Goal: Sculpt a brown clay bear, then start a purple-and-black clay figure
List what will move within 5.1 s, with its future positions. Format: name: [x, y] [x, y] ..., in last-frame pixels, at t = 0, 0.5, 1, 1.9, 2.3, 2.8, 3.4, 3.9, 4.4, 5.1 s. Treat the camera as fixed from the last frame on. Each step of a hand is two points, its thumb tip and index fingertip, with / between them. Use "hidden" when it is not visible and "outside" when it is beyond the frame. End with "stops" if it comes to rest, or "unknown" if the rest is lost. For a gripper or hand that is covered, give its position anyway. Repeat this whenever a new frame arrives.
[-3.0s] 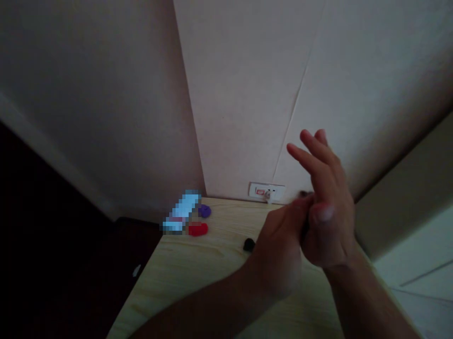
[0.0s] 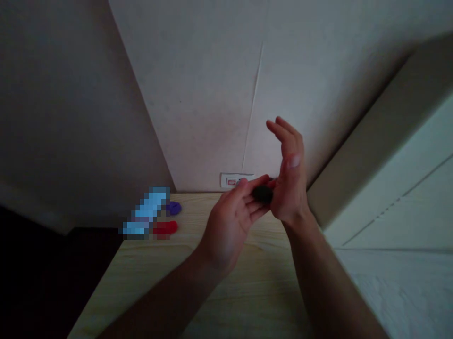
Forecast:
rounded black clay ball: [263, 194] [262, 185] [267, 184] [263, 181] [257, 201] [251, 218] [247, 216] [246, 224] [245, 232] [243, 225]
left hand: [248, 174]/[274, 177] [273, 184]/[262, 168] [274, 188]/[277, 163] [240, 167]/[243, 167] [229, 170]/[232, 171] [217, 203]/[219, 204] [209, 214]/[212, 213] [210, 214]/[215, 214] [228, 224]/[228, 233] [213, 212]/[201, 229]
right hand: [294, 160]/[265, 123] [307, 139]/[282, 126] [286, 134]/[253, 143] [257, 149]/[257, 178] [238, 187]/[248, 215] [248, 200]/[242, 220] [239, 220]/[242, 214] [243, 212]/[245, 227] [241, 215]/[242, 232] [238, 213]/[234, 216]

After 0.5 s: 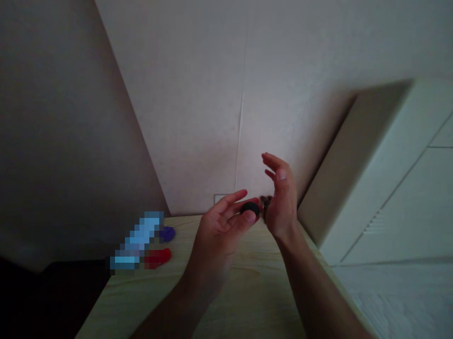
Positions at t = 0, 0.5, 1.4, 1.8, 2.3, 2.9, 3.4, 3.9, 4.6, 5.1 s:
rounded black clay ball: [250, 210] [253, 209] [252, 204] [249, 223] [246, 240] [242, 239] [241, 247] [241, 256] [238, 248] [237, 243]
left hand: [258, 210]/[249, 193] [259, 214]/[260, 191] [229, 195]/[232, 195] [220, 196]/[224, 195] [211, 228]/[214, 228] [204, 239]/[206, 238] [204, 239]/[210, 239] [223, 248]/[223, 258] [208, 237]/[196, 257] [207, 243]/[193, 259]
right hand: [283, 169]/[263, 157] [266, 166]/[240, 172] [244, 175]/[247, 201] [231, 209]/[242, 238] [242, 222]/[237, 242] [234, 243]/[237, 236] [238, 235]/[240, 250] [235, 238]/[238, 256] [232, 235]/[229, 239] [233, 233]/[232, 244]

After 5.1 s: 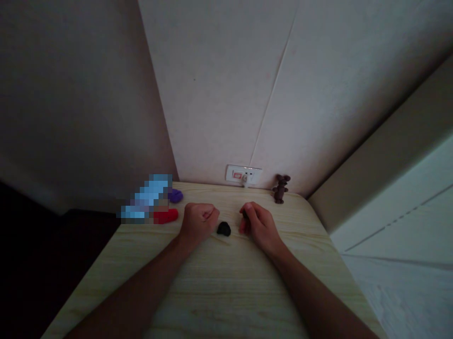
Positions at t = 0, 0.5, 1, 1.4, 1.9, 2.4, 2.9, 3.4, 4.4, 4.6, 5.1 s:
left hand: [215, 209]/[200, 222] [213, 209]/[201, 221] [213, 209]/[201, 220] [213, 208]/[201, 219] [214, 206]/[201, 219] [214, 205]/[201, 218] [214, 204]/[201, 218] [215, 205]/[201, 219] [235, 173]/[234, 188] [222, 178]/[218, 182] [181, 197]/[183, 188]
right hand: [243, 205]/[239, 215] [238, 210]/[236, 210] [235, 215]/[236, 207] [244, 204]/[242, 207] [244, 203]/[240, 214] [242, 225]/[232, 212] [244, 226]/[233, 208] [243, 218]/[238, 205] [244, 209]/[240, 203] stops

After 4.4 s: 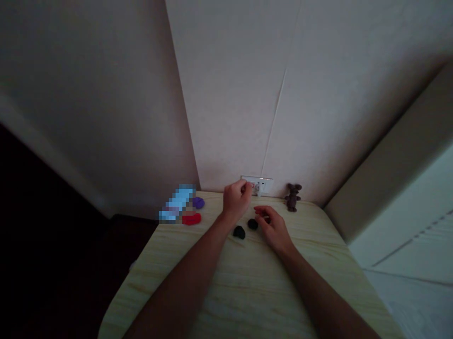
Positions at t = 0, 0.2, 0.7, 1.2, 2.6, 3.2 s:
purple clay lump: [198, 202] [198, 202] [198, 202] [210, 197] [229, 208] [229, 208]
left hand: [248, 183]/[247, 196] [237, 188]/[234, 191] [203, 204]/[205, 196] [210, 202]/[212, 198] [232, 216]/[235, 217] [241, 232]/[244, 226]

